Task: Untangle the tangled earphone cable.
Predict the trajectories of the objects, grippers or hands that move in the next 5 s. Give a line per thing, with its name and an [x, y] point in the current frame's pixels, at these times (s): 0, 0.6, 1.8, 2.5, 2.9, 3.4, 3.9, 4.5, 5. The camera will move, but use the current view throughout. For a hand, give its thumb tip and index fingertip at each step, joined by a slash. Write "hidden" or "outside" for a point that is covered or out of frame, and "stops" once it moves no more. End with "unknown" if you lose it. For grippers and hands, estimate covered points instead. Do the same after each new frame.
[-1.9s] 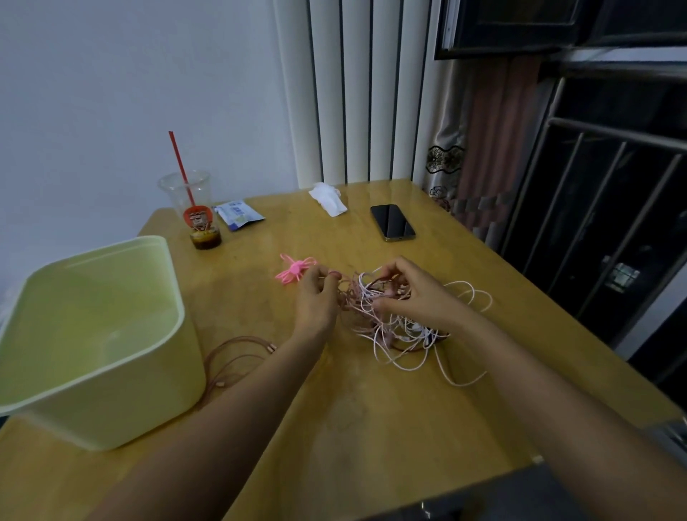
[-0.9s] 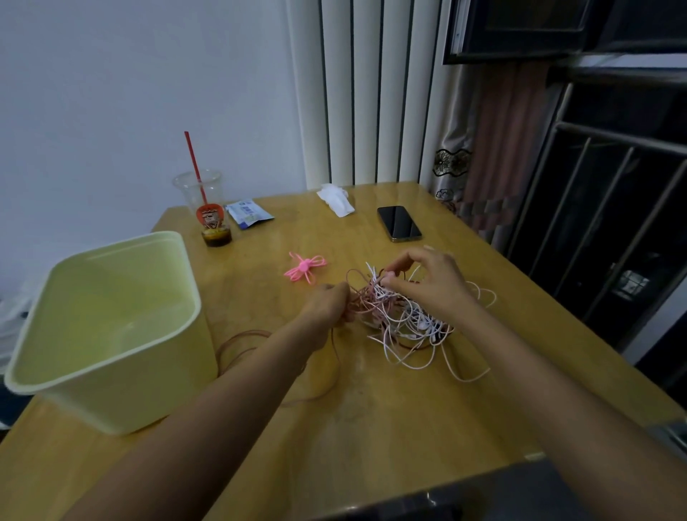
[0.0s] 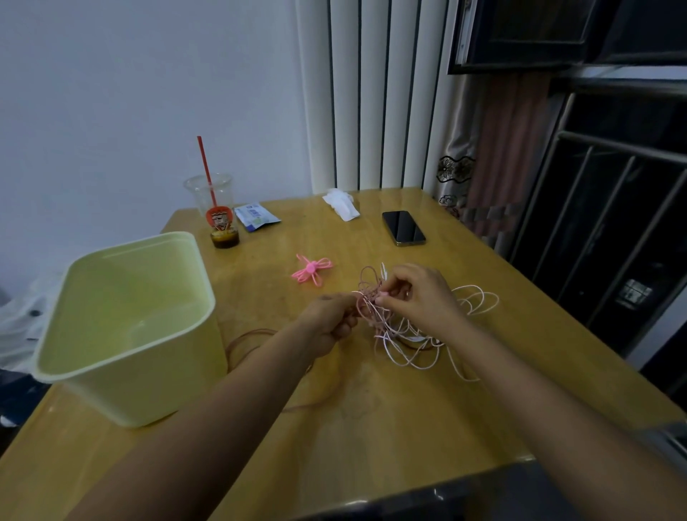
tangled white and pink earphone cables: [399, 322] [401, 323] [420, 319] [413, 328] [410, 326] [423, 322] [424, 332] [425, 328] [426, 336]
left hand: [363, 302]/[367, 305] [366, 304]/[362, 294] [376, 280]/[373, 278] [367, 294]/[368, 306] [370, 307]/[372, 312] [370, 303]/[366, 310] [376, 292]/[376, 301] [388, 291]/[377, 304] [371, 294]/[375, 297]
right hand: [376, 301]/[385, 298] [370, 307]/[373, 299] [409, 280]/[405, 277] [387, 297]/[402, 299] [385, 317]/[394, 296] [445, 305]/[433, 284] [382, 295]/[375, 282] [407, 280]/[405, 281] [388, 282]/[397, 292]

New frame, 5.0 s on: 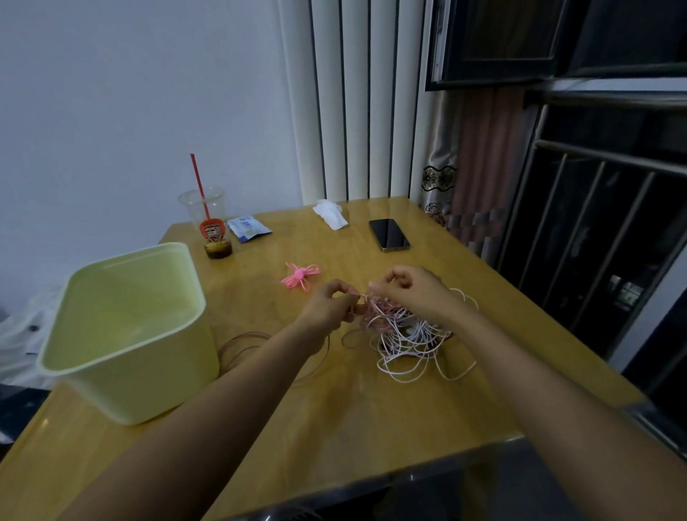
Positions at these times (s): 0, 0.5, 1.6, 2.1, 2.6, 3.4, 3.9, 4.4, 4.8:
left hand: [353, 295]/[356, 297] [367, 291]/[359, 303] [363, 292]/[368, 299] [359, 285]/[361, 288] [344, 274]/[349, 278] [347, 286]/[347, 294] [339, 304]/[336, 310] [363, 290]/[360, 298] [351, 296]/[358, 307]
right hand: [366, 281]/[377, 292] [379, 285]/[380, 284] [384, 279]/[382, 278] [418, 305]/[403, 291] [376, 292]/[380, 268] [356, 301]/[348, 299] [369, 311]/[377, 292] [361, 316]/[367, 288] [387, 302]/[379, 296]

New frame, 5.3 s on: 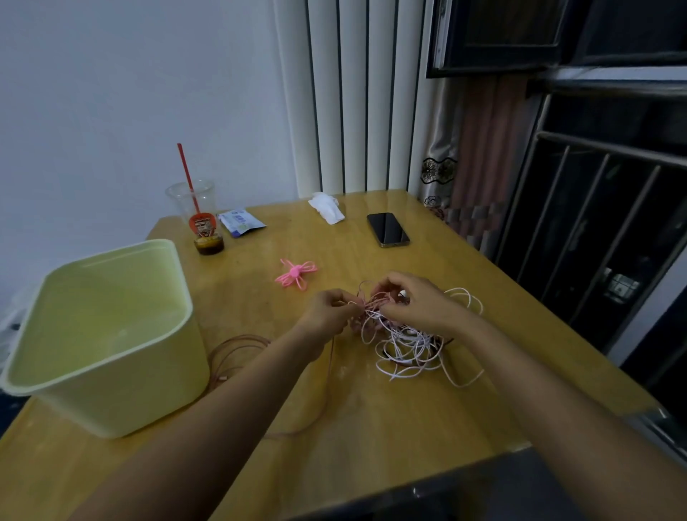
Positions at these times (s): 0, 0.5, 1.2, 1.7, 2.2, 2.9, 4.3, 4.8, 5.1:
left hand: [361, 308]/[362, 308] [349, 299]/[353, 305] [355, 310]/[360, 319] [359, 310]/[358, 311] [363, 306]/[359, 316] [365, 319]/[365, 314] [363, 305]/[362, 315] [379, 308]/[365, 317] [369, 310]/[363, 324]
right hand: [377, 303]/[373, 294] [376, 288]/[379, 289] [378, 290]/[378, 287] [372, 311]/[369, 309] [376, 292]/[380, 294] [382, 314]/[381, 314] [393, 293]/[396, 296] [383, 307]/[379, 305] [376, 318]/[374, 313]

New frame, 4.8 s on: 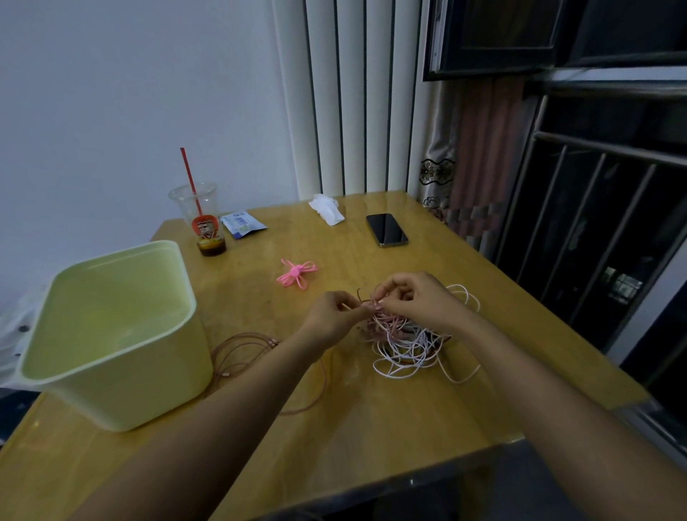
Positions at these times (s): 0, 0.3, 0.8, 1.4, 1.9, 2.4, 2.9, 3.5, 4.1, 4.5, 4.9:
tangled white and pink earphone cables: [401, 337] [401, 340] [400, 342] [403, 346] [405, 333] [408, 331] [409, 311] [390, 310] [403, 304] [379, 308] [386, 304]
left hand: [377, 305]/[364, 314] [367, 307]/[362, 321] [375, 310]/[365, 323] [374, 320]/[365, 330] [367, 304]/[367, 316] [363, 284]/[362, 298] [347, 278]/[348, 289] [351, 282]/[362, 294] [349, 294]/[359, 301] [352, 297]/[359, 308] [357, 299]/[355, 308]
right hand: [381, 304]/[376, 302] [374, 315]/[372, 310] [370, 303]/[374, 308] [369, 308]/[371, 312] [410, 264]/[399, 265] [364, 282]/[373, 250] [425, 285]/[418, 275] [382, 346]/[397, 291] [427, 278]/[415, 268] [367, 323]/[378, 301] [398, 304]/[385, 296]

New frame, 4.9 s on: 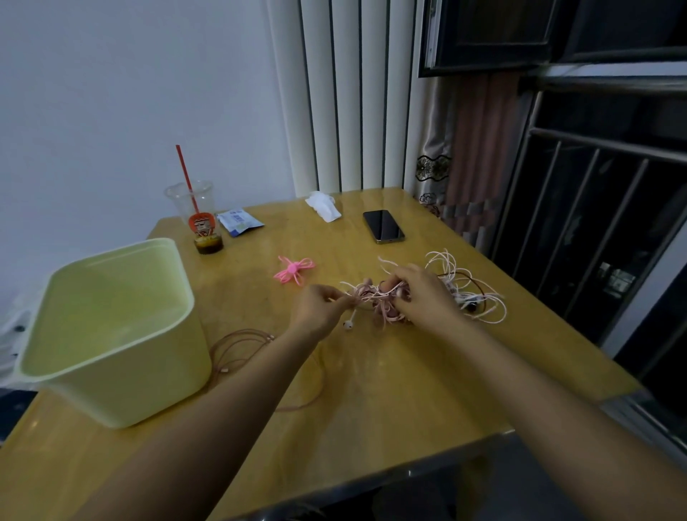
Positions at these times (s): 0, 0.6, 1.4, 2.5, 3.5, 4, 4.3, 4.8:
tangled white and pink earphone cables: [383, 300] [380, 308] [377, 317] [384, 324] [387, 309] [397, 302] stops
left hand: [355, 294]/[352, 303] [361, 300]/[355, 314] [351, 298]/[357, 299] [352, 296]/[358, 304] [367, 300]/[368, 310] [374, 290]/[368, 308] [372, 305]/[373, 312] [373, 302]/[376, 308]
right hand: [396, 300]/[383, 291] [378, 295]/[381, 288] [373, 306]/[367, 305] [389, 296]/[364, 297] [376, 325]/[372, 299] [403, 295]/[393, 284] [397, 294]/[394, 282] [385, 306]/[403, 294]

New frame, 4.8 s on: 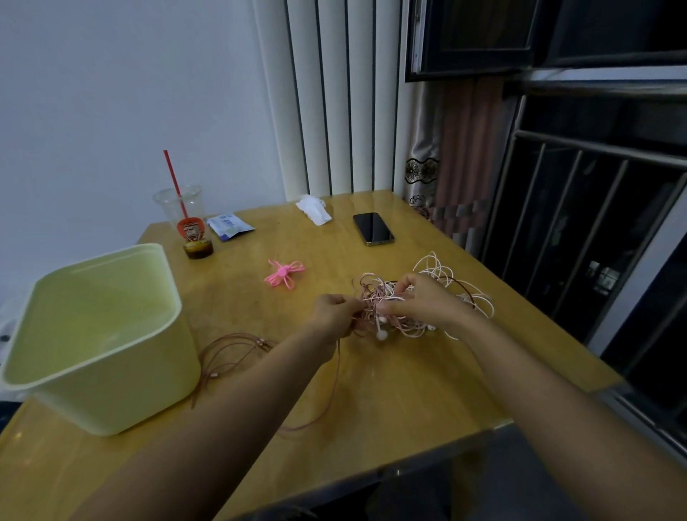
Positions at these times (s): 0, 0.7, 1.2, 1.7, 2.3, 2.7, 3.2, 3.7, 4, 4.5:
left hand: [362, 303]/[365, 309] [372, 305]/[374, 307] [372, 305]/[377, 312] [368, 295]/[368, 304] [378, 306]/[373, 298] [369, 298]/[365, 292] [372, 298]/[368, 299] [370, 291]/[371, 298] [363, 275]/[369, 293] [362, 286]/[358, 288]
right hand: [374, 307]/[392, 295] [388, 313]/[394, 294] [388, 317]/[404, 299] [382, 321]/[381, 298] [385, 309]/[386, 288] [380, 310]/[385, 291] [383, 307]/[388, 286] [381, 302]/[387, 281] [393, 294]/[394, 276] [420, 271]/[424, 267]

